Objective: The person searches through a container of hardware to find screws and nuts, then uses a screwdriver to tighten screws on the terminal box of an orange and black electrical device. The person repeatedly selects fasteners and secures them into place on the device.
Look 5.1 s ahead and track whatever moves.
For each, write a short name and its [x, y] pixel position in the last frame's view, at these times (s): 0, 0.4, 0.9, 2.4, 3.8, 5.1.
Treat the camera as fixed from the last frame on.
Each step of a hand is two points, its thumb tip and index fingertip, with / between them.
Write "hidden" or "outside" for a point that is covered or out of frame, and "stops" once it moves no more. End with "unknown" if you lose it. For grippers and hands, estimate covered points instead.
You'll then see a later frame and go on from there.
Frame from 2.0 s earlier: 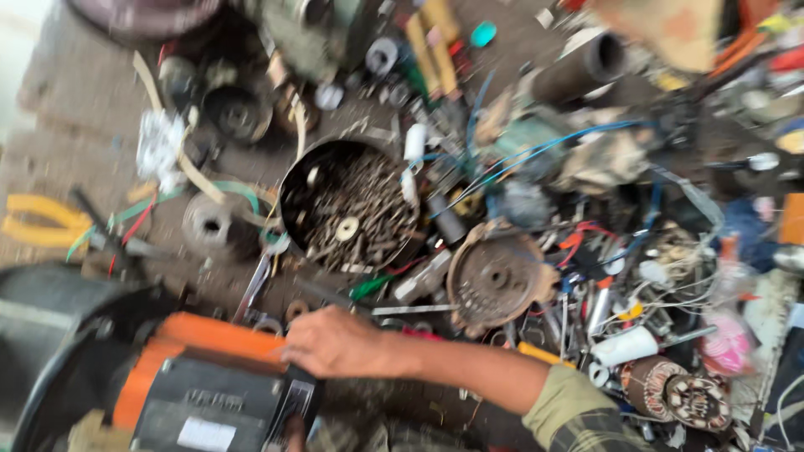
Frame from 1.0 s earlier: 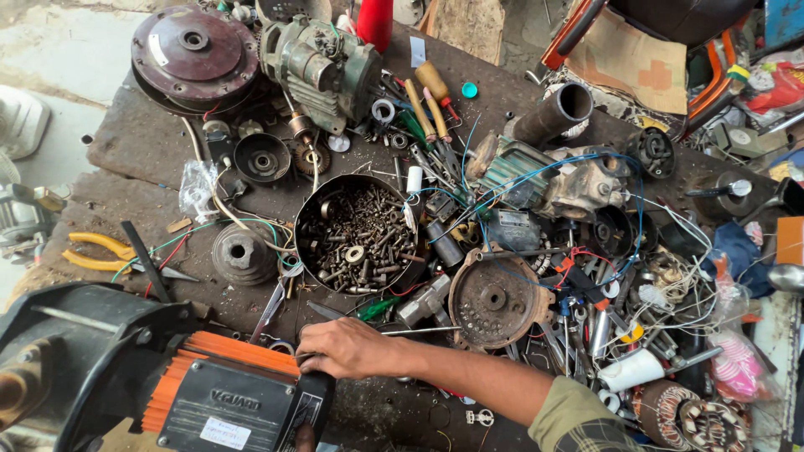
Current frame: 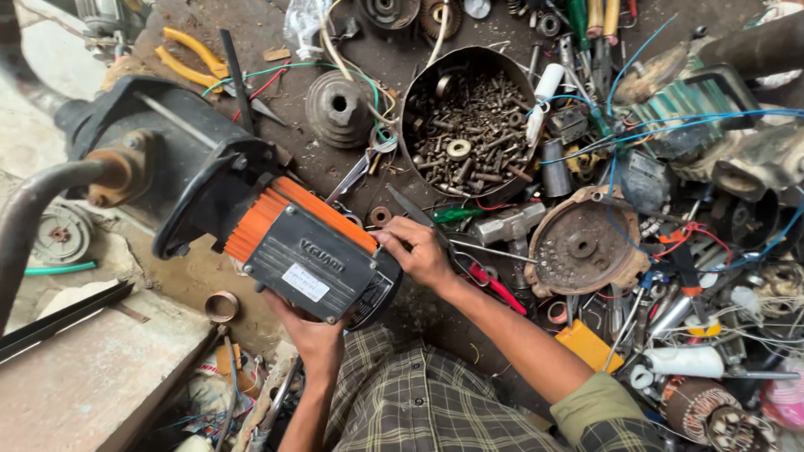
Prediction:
yellow-handled screwdriver: [377, 232] [378, 263] [416, 244] hidden [464, 291] [451, 241]
left hand: [356, 305]/[263, 276] [341, 306]/[258, 279] [395, 299]/[293, 317] [357, 285]/[351, 266] [376, 310]/[304, 301] [379, 310]/[299, 302]
right hand: [382, 238]/[376, 235] [383, 241]/[380, 246] [403, 225]/[396, 203] [387, 243]/[405, 235] [478, 289]/[464, 276] [430, 247]/[426, 239]

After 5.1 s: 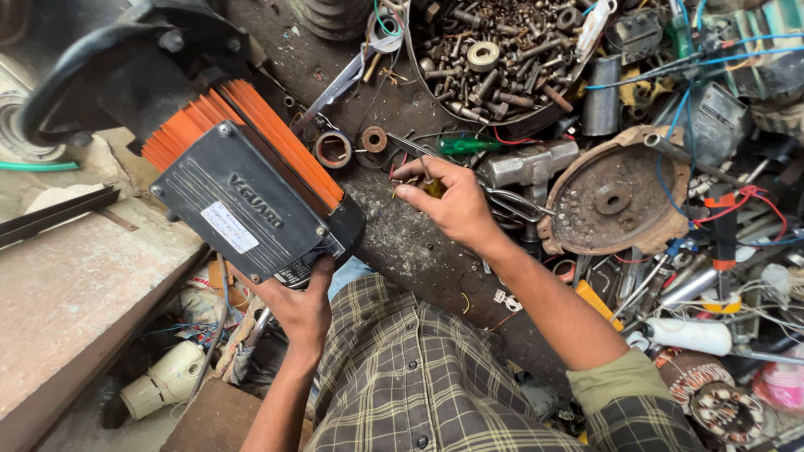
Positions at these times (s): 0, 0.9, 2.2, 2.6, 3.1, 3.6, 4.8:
yellow-handled screwdriver: [430, 187] [349, 218] hidden hidden [366, 212] [354, 215] [369, 215]
left hand: [331, 260]/[235, 240] [328, 261]/[283, 242] [328, 266]/[290, 247] [331, 271]/[288, 250] [337, 273]/[260, 242] [340, 272]/[249, 247] [339, 268]/[245, 241]
right hand: [401, 191]/[399, 181] [360, 208]/[346, 193] [354, 205]/[350, 191] [349, 210]/[347, 197] [358, 207]/[349, 189] [361, 207]/[358, 197] [356, 209]/[347, 194]

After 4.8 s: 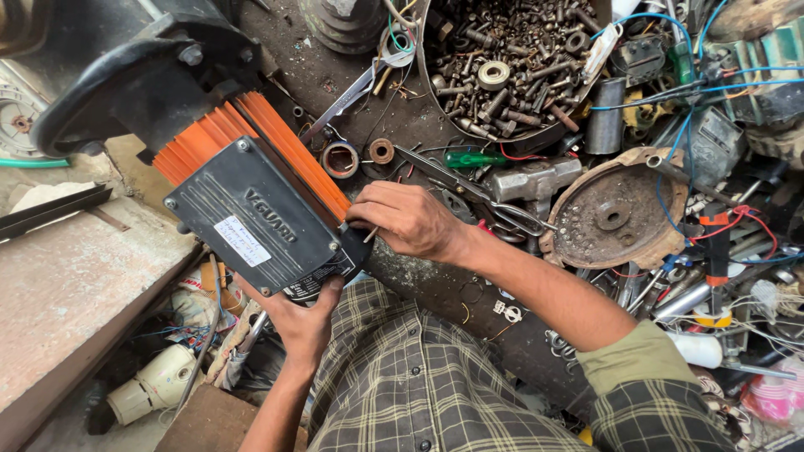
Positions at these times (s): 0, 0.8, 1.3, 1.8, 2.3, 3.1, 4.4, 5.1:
yellow-handled screwdriver: [373, 232] [359, 227] hidden hidden hidden hidden hidden [482, 229]
small metal screw: hidden hidden hidden hidden hidden hidden [484, 88] [427, 221]
left hand: [340, 281]/[244, 253] [339, 282]/[245, 253] [335, 277]/[243, 252] [352, 218]/[381, 156] [385, 61]/[391, 59] [383, 54]/[402, 40] [461, 106]/[456, 91] [375, 236]/[370, 203]
right hand: [360, 226]/[352, 211] [367, 220]/[363, 210] [456, 127]/[457, 104] [521, 72]/[490, 42] [515, 47]/[495, 4] [512, 59]/[496, 33] [486, 94]/[497, 74] [435, 232]/[433, 216]

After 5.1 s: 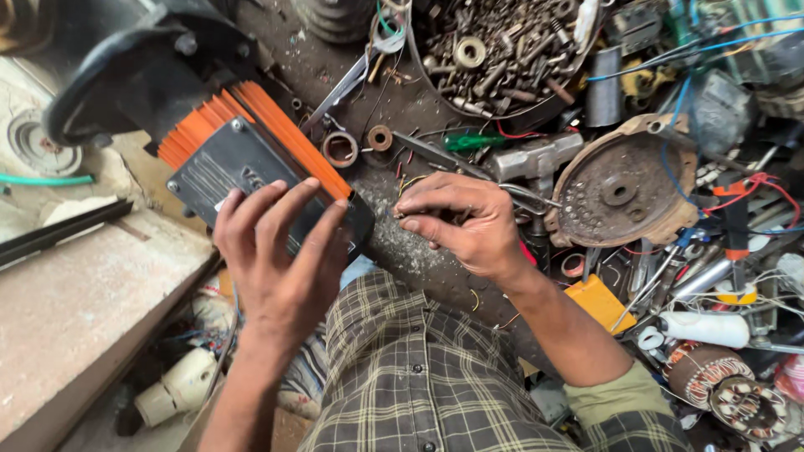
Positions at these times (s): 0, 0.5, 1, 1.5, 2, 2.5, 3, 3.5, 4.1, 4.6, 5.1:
yellow-handled screwdriver: [455, 217] [409, 203] [401, 202] [406, 196] [410, 190] [415, 184] [405, 207] [391, 205] [383, 195] stops
small metal screw: [400, 213] [355, 205] [352, 206] [348, 207] [349, 203] [349, 199] [355, 210] [352, 215] stops
left hand: [348, 231]/[335, 199] [367, 249]/[332, 215] [370, 255]/[342, 212] [369, 254]/[343, 214] [369, 253]/[342, 215] [367, 254]/[339, 221] [369, 273]/[354, 267] [363, 265]/[346, 258] [362, 263]/[343, 249] stops
right hand: [409, 224]/[404, 208] [371, 210]/[365, 201] [363, 207]/[358, 195] [354, 210]/[356, 196] [350, 211]/[365, 204] [382, 192]/[385, 183] [366, 210]/[361, 197] [365, 216]/[359, 198] [361, 220]/[359, 208] stops

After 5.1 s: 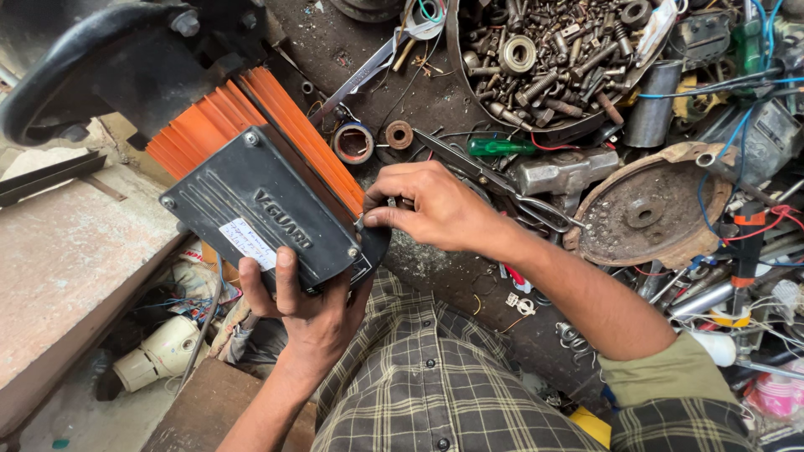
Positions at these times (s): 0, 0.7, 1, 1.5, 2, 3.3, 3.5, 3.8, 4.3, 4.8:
yellow-handled screwdriver: [398, 202] [403, 211] [403, 209] hidden hidden [420, 194] [418, 197] [418, 200] [385, 213] [375, 211]
right hand: [369, 222]/[371, 205] [369, 220]/[368, 204] [368, 222]/[371, 205] [364, 220]/[374, 210] [358, 207]/[381, 211] [435, 208]/[395, 190] [431, 213]/[396, 193] [434, 215]/[398, 195] [406, 222]/[412, 203] [410, 208]/[419, 186]

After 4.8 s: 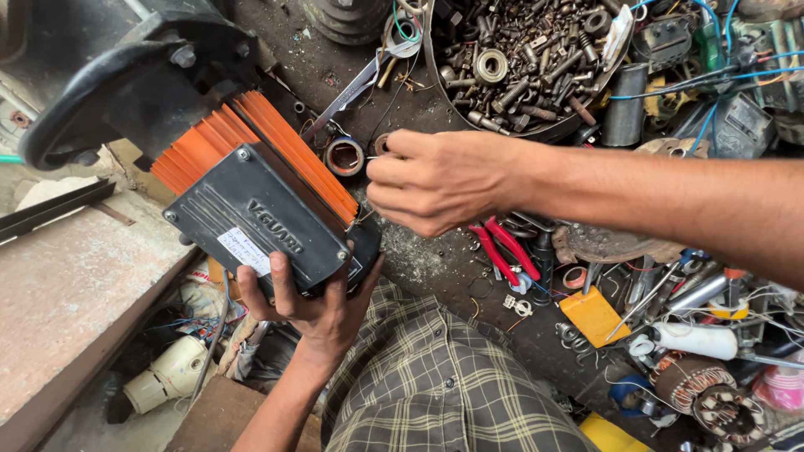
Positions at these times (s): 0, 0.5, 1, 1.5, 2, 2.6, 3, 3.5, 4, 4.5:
yellow-handled screwdriver: [369, 213] [391, 202] [392, 206] [372, 219] [362, 222] [363, 226] [381, 214] [365, 220] [362, 221] [388, 208]
right hand: [403, 210]/[410, 188] [387, 231]/[378, 186] [387, 225]/[393, 200] [377, 221]/[396, 208] [400, 226]/[399, 211] [402, 231]/[373, 215] [382, 226]/[377, 204] [385, 221]/[390, 210] [395, 226]/[389, 210] [384, 235]/[379, 207]

